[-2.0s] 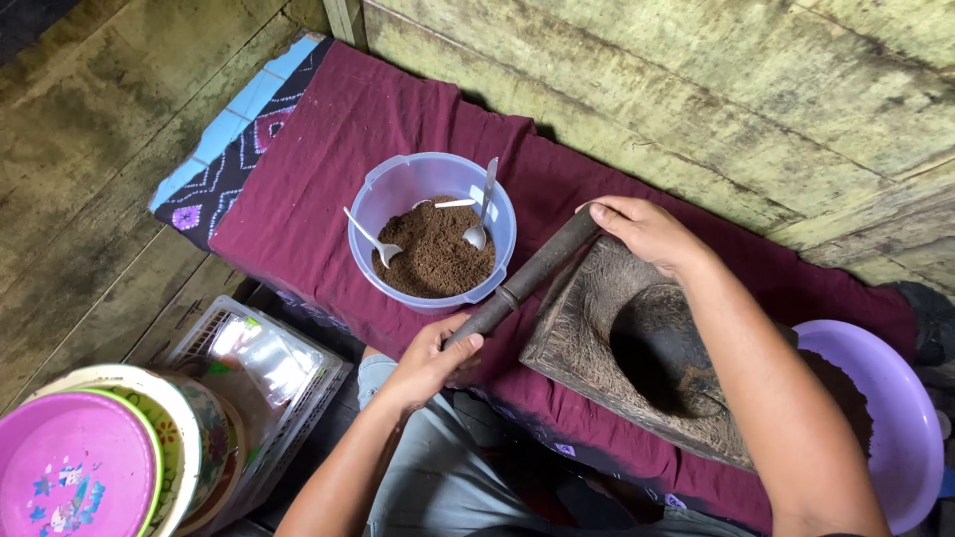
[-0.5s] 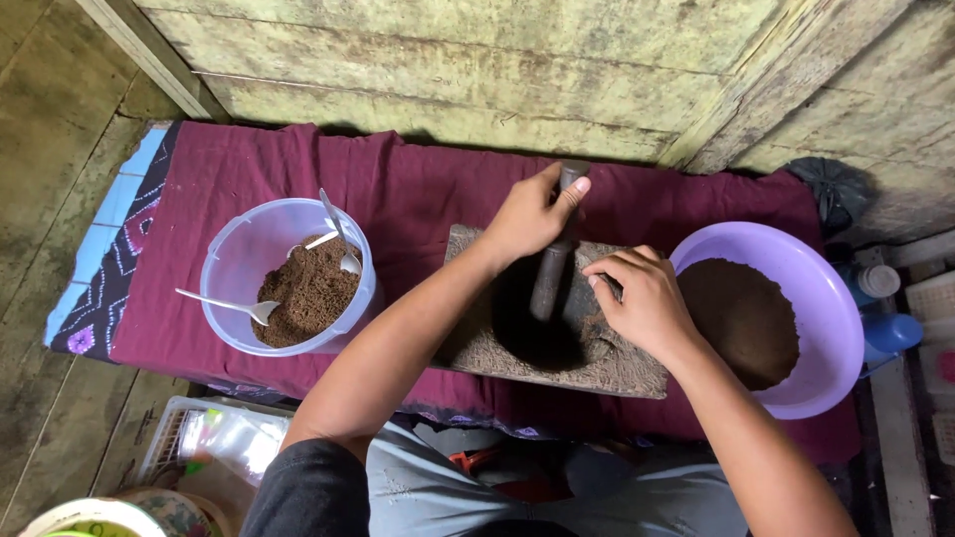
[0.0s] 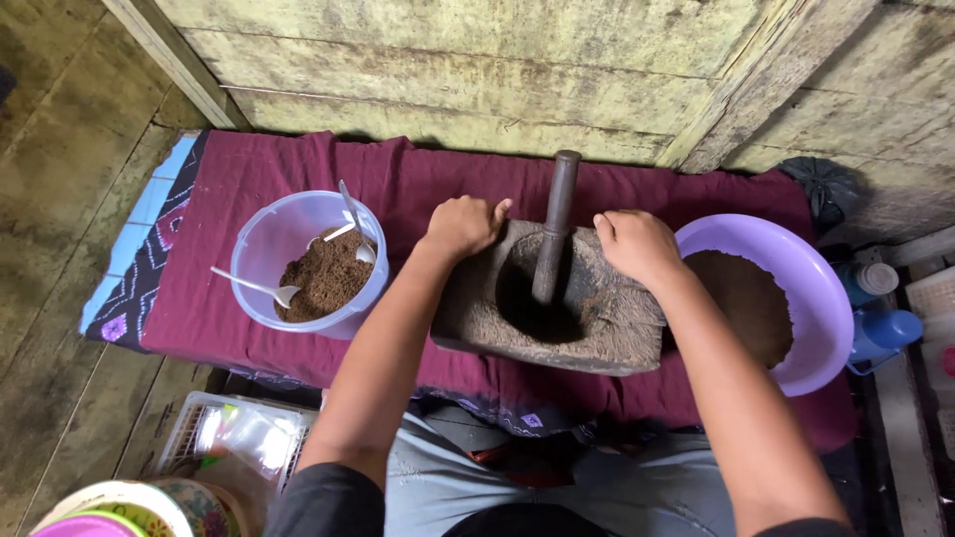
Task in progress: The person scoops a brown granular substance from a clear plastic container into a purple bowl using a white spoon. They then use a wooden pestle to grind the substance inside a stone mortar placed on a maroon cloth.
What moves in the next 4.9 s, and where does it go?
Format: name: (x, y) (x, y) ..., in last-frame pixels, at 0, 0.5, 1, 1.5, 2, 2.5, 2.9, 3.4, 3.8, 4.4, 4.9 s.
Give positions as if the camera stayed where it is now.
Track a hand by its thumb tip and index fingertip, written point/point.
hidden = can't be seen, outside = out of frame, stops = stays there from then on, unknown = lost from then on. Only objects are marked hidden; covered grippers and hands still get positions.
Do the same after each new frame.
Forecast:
clear bluish plastic container: (310, 263) (310, 263) (310, 263) (310, 263) (314, 271) (357, 273) stops
shiny silver-white spoon: (357, 225) (357, 225) (357, 225) (357, 225) (357, 225) (357, 225) (385, 250) (386, 265) (373, 277) (378, 268) (367, 211)
white plastic spoon: (255, 285) (255, 285) (255, 285) (255, 285) (255, 285) (255, 285) (296, 267) (316, 276) (323, 282) (314, 285) (293, 273)
left hand: (508, 201)/(482, 226) (490, 202)/(474, 218) (424, 280)/(418, 241) (223, 343)/(252, 329) (234, 263)/(252, 259) (279, 262)/(297, 260) (300, 263)/(289, 244) (314, 257)/(298, 255) (316, 270)/(313, 282) (295, 267)/(281, 271) (271, 245)/(274, 216)
right hand: (600, 223)/(607, 240) (596, 219)/(604, 239) (605, 239)/(602, 237) (442, 259)/(427, 252) (355, 221)/(363, 218) (408, 229)/(416, 223) (384, 228)/(374, 213) (395, 245)/(400, 251) (378, 253)/(386, 263) (393, 233)/(390, 252) (397, 160)/(383, 182)

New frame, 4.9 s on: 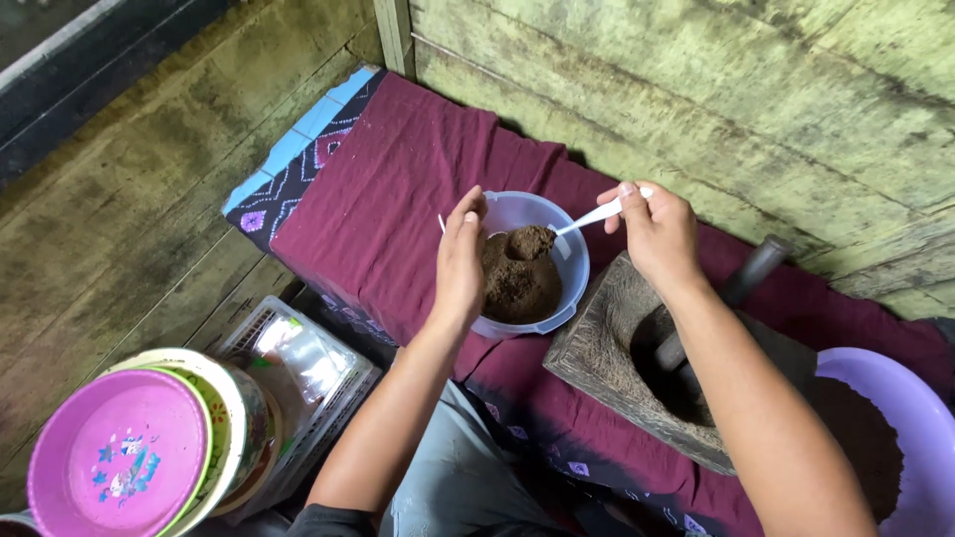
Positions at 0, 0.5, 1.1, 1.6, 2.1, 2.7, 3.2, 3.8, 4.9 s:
shiny silver-white spoon: (579, 224) (632, 232) (924, 392) (920, 424) (921, 428) (939, 421) (697, 297) (531, 265) (592, 233)
left hand: (472, 218)/(478, 189) (493, 239)/(544, 216) (693, 297)/(708, 282) (671, 305)/(686, 294) (673, 301)/(690, 291) (671, 299)/(688, 286) (496, 229)/(516, 210) (458, 233)/(475, 217) (479, 235)/(526, 216)
right hand: (627, 186)/(599, 200) (654, 184)/(621, 198) (846, 368)/(819, 360) (776, 417)/(764, 409) (782, 401)/(769, 395) (854, 397)/(832, 388) (687, 260)/(672, 258) (541, 260)/(536, 272) (617, 193)/(597, 202)

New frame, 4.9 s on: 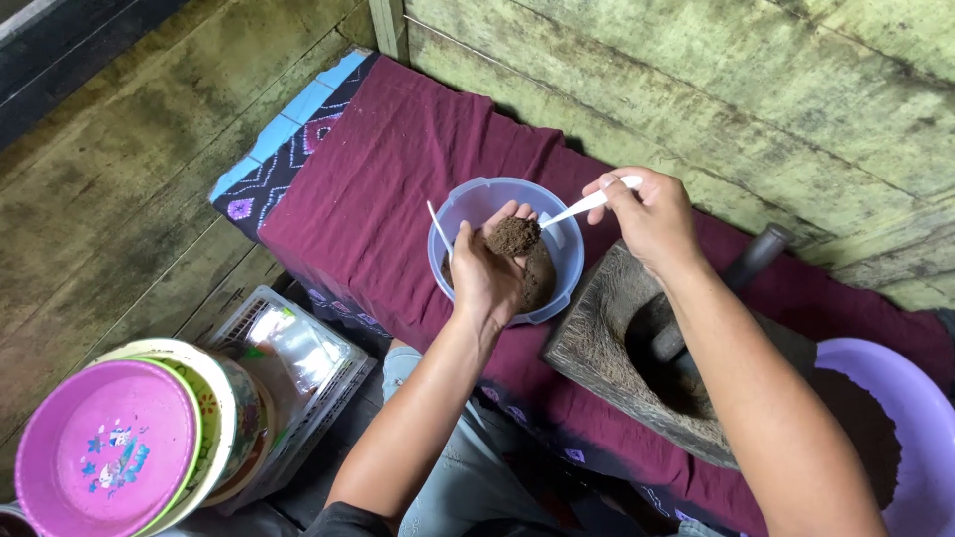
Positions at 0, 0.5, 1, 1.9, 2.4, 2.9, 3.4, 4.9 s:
shiny silver-white spoon: (564, 215) (758, 302) (765, 381) (768, 360) (569, 246) (535, 239) (507, 241) (544, 230)
white plastic spoon: (442, 236) (442, 236) (442, 236) (442, 236) (442, 236) (442, 236) (464, 231) (446, 225)
left hand: (465, 223)/(514, 203) (630, 246)/(675, 250) (666, 299)/(675, 289) (673, 301)/(684, 287) (438, 210)/(460, 192) (444, 223)/(427, 211) (474, 229)/(470, 233) (437, 206)/(449, 178)
right hand: (605, 178)/(585, 188) (836, 286)/(802, 288) (788, 413)/(777, 400) (844, 381)/(820, 369) (610, 229)/(595, 227) (535, 232)/(526, 231) (516, 245)/(515, 244) (575, 209)/(559, 213)

